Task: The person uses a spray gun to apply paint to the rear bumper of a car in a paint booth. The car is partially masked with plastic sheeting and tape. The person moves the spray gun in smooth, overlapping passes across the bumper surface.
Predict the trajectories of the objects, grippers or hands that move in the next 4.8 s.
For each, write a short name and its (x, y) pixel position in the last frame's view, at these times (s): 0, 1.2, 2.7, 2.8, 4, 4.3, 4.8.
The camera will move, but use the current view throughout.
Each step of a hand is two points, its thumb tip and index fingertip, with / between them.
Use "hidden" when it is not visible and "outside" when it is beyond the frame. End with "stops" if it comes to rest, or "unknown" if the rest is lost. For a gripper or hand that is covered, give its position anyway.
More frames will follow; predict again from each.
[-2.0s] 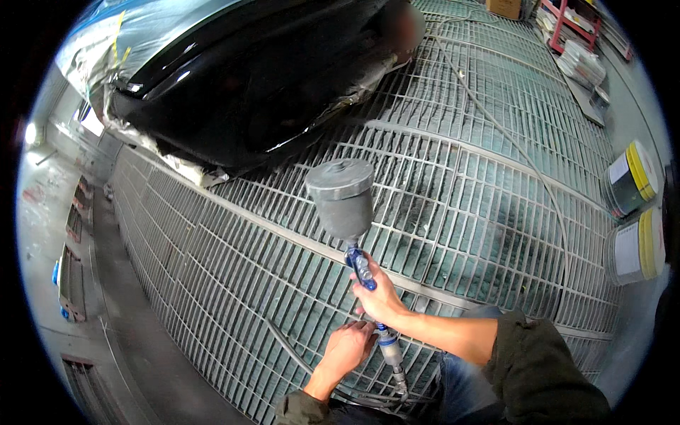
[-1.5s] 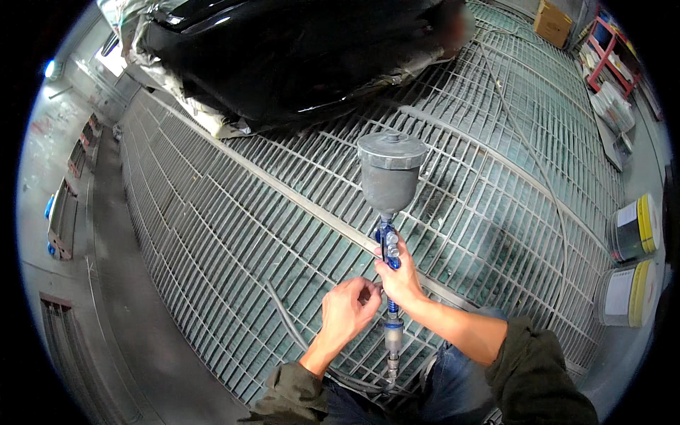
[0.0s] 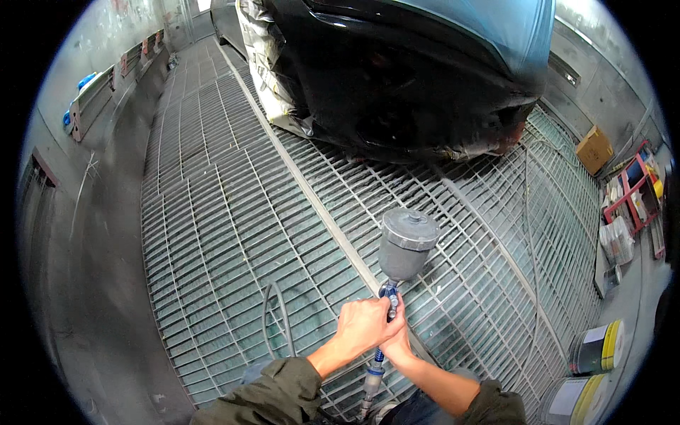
blue spray gun with grey cup: (391, 285) (380, 288) (420, 274) (420, 275) (412, 276) stops
left hand: (401, 314)/(380, 315) (391, 305)/(370, 313) (385, 350)/(392, 349) stops
right hand: (367, 319)/(396, 291) (360, 315)/(375, 296) (404, 300)/(405, 286) (403, 301)/(405, 287) (398, 300)/(402, 286) stops

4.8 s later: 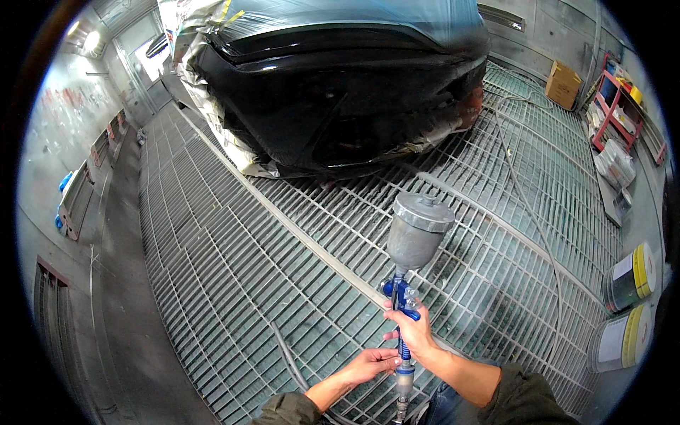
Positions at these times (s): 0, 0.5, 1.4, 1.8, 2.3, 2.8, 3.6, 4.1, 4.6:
blue spray gun with grey cup: (401, 283) (426, 311) outside outside (150, 58) (224, 198) (200, 181) (182, 154) (202, 141)
grey air hose: (291, 363) (291, 363) (150, 407) (116, 277) (161, 214) (212, 243) (232, 231) (213, 210) (200, 179)
left hand: (398, 361)/(406, 355) (405, 389)/(410, 381) (165, 411)/(168, 402) (116, 281)/(123, 274) (160, 209)/(164, 205) (199, 230)/(200, 231) (220, 224)/(226, 224) (209, 184)/(204, 188) (192, 151)/(185, 158)
right hand: (389, 313)/(392, 297) (406, 340)/(410, 323) (96, 96)/(196, 28) (158, 44)/(213, 20) (149, 80)/(166, 66) (216, 201)/(232, 202) (201, 186)/(217, 180) (181, 159)/(196, 155) (195, 145)/(203, 141)

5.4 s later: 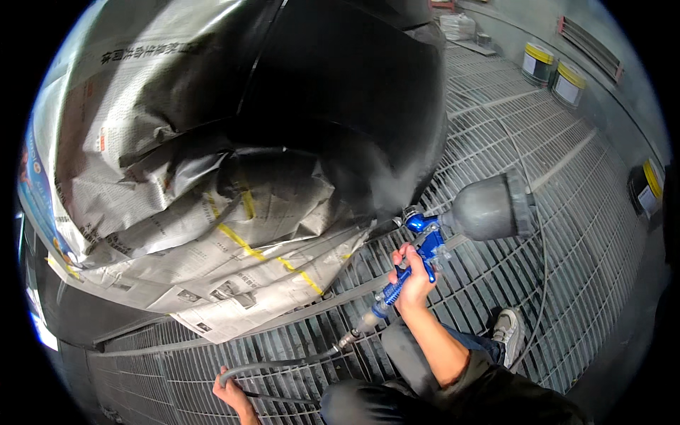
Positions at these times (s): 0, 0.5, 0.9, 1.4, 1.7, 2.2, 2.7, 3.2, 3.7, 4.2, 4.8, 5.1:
blue spray gun with grey cup: (433, 229) (477, 212) (528, 201) (481, 221) (451, 242) (462, 206) (455, 228) (474, 177) (469, 194) (479, 172) (499, 117) (486, 173)
grey air hose: (266, 364) (277, 343) (353, 348) (380, 344) (392, 347) (400, 332) (403, 334) (418, 311) (416, 316) (442, 300) (459, 282) (459, 299)
left hand: (222, 370)/(232, 383) (242, 367)/(243, 375) (329, 347)/(320, 358) (370, 338)/(356, 351) (380, 337)/(366, 349) (385, 331)/(376, 339) (390, 330)/(378, 339) (404, 310)/(391, 319) (404, 311)/(392, 322) (433, 305)/(417, 307) (462, 297)/(445, 298) (453, 308)/(437, 308)
right hand: (409, 248)/(408, 250) (460, 217)/(460, 211) (520, 213)/(515, 207) (478, 236)/(473, 228) (455, 258)/(444, 252) (462, 222)/(458, 218) (456, 242)/(453, 242) (478, 198)/(472, 198) (475, 214)/(468, 210) (487, 194)/(482, 193) (502, 139)/(499, 141) (495, 194)/(486, 190)

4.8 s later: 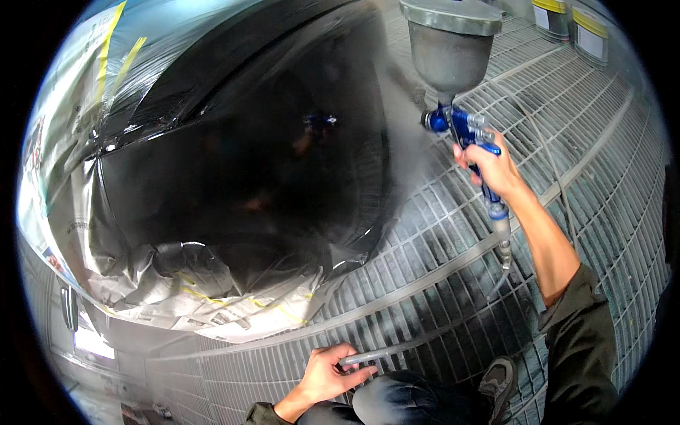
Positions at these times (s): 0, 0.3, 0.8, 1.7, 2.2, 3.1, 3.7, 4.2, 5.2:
blue spray gun with grey cup: (454, 117) (415, 224) (411, 174) (418, 94) (308, 288) (295, 165) (188, 228) (145, 261) (78, 247)
grey air hose: (380, 353) (377, 370) (381, 373) (383, 374) (352, 409) (327, 409) (284, 420) (270, 415) (250, 424)
left hand: (374, 372)/(356, 367) (363, 379)/(347, 375) (370, 389)/(354, 380) (366, 389)/(350, 391) (330, 412)/(319, 410) (309, 412)/(297, 407) (266, 418)/(260, 412) (257, 412)/(248, 406) (243, 419)/(233, 409)
right hand: (462, 153)/(460, 155) (425, 257)/(416, 248) (435, 212)/(427, 213) (440, 138)/(440, 142) (340, 329)/(308, 270) (331, 262)/(318, 224) (194, 319)/(206, 248) (163, 347)/(144, 229) (78, 325)/(85, 302)

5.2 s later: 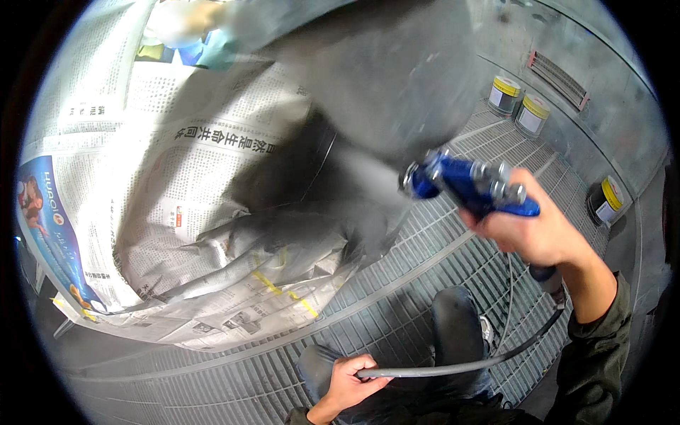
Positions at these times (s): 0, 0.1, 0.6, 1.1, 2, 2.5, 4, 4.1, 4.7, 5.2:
blue spray gun with grey cup: (439, 170) (411, 206) (437, 71) (491, 35) (511, 95) (475, 114) (441, 59) (441, 59) (469, 111) (461, 120)
grey air hose: (406, 372) (404, 376) (405, 374) (384, 392) (483, 324) (530, 326) (523, 185) (519, 185) (517, 258) (510, 256)
left hand: (392, 376)/(372, 377) (388, 380)/(370, 379) (387, 378)/(368, 378) (383, 350)/(361, 357) (444, 338)/(438, 333) (479, 333)/(491, 358) (534, 197)/(542, 197) (530, 198)/(541, 199) (521, 270)/(536, 279) (514, 268)/(528, 273)
right hand: (485, 229)/(468, 214) (464, 259)/(438, 246) (488, 123)/(478, 129) (488, 33)/(469, 47) (531, 111)/(511, 112) (505, 119)/(483, 123) (447, 70)/(444, 71) (447, 70)/(444, 72) (484, 130)/(476, 126) (470, 134)/(467, 134)

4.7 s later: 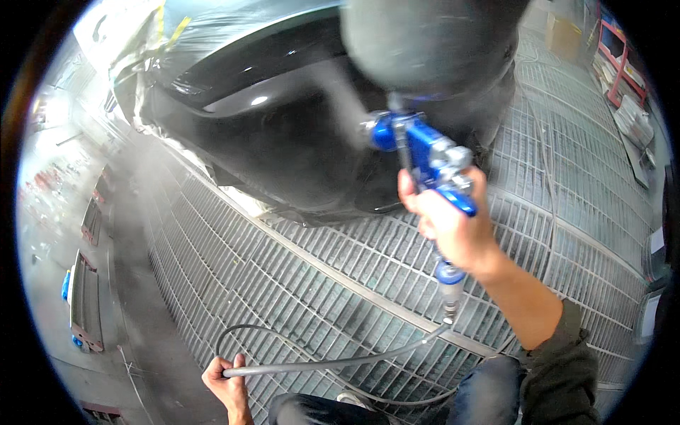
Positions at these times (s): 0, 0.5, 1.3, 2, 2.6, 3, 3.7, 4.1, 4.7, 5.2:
blue spray gun with grey cup: (407, 127) (458, 154) (546, 128) (426, 215) (519, 156) (491, 171) (446, 201) (514, 175) (415, 232) (474, 209)
grey air hose: (287, 367) (318, 366) (364, 325) (355, 367) (373, 349) (365, 358) (362, 365) (366, 357) (354, 371) (361, 370)
left hand: (239, 354)/(232, 376) (271, 359)/(257, 376) (330, 360)/(319, 360) (324, 373)/(317, 371) (337, 365)/(330, 365) (332, 369)/(326, 367) (333, 370)/(324, 370) (335, 367)/(328, 367) (329, 370)/(315, 373) (339, 365)/(325, 369)
right hand: (419, 196)/(408, 172) (456, 194)/(447, 188) (530, 148)/(526, 144) (435, 236)/(423, 220) (510, 187)/(504, 177) (485, 202)/(481, 198) (448, 229)/(445, 224) (502, 202)/(500, 198) (420, 259)/(416, 254) (471, 237)/(469, 233)

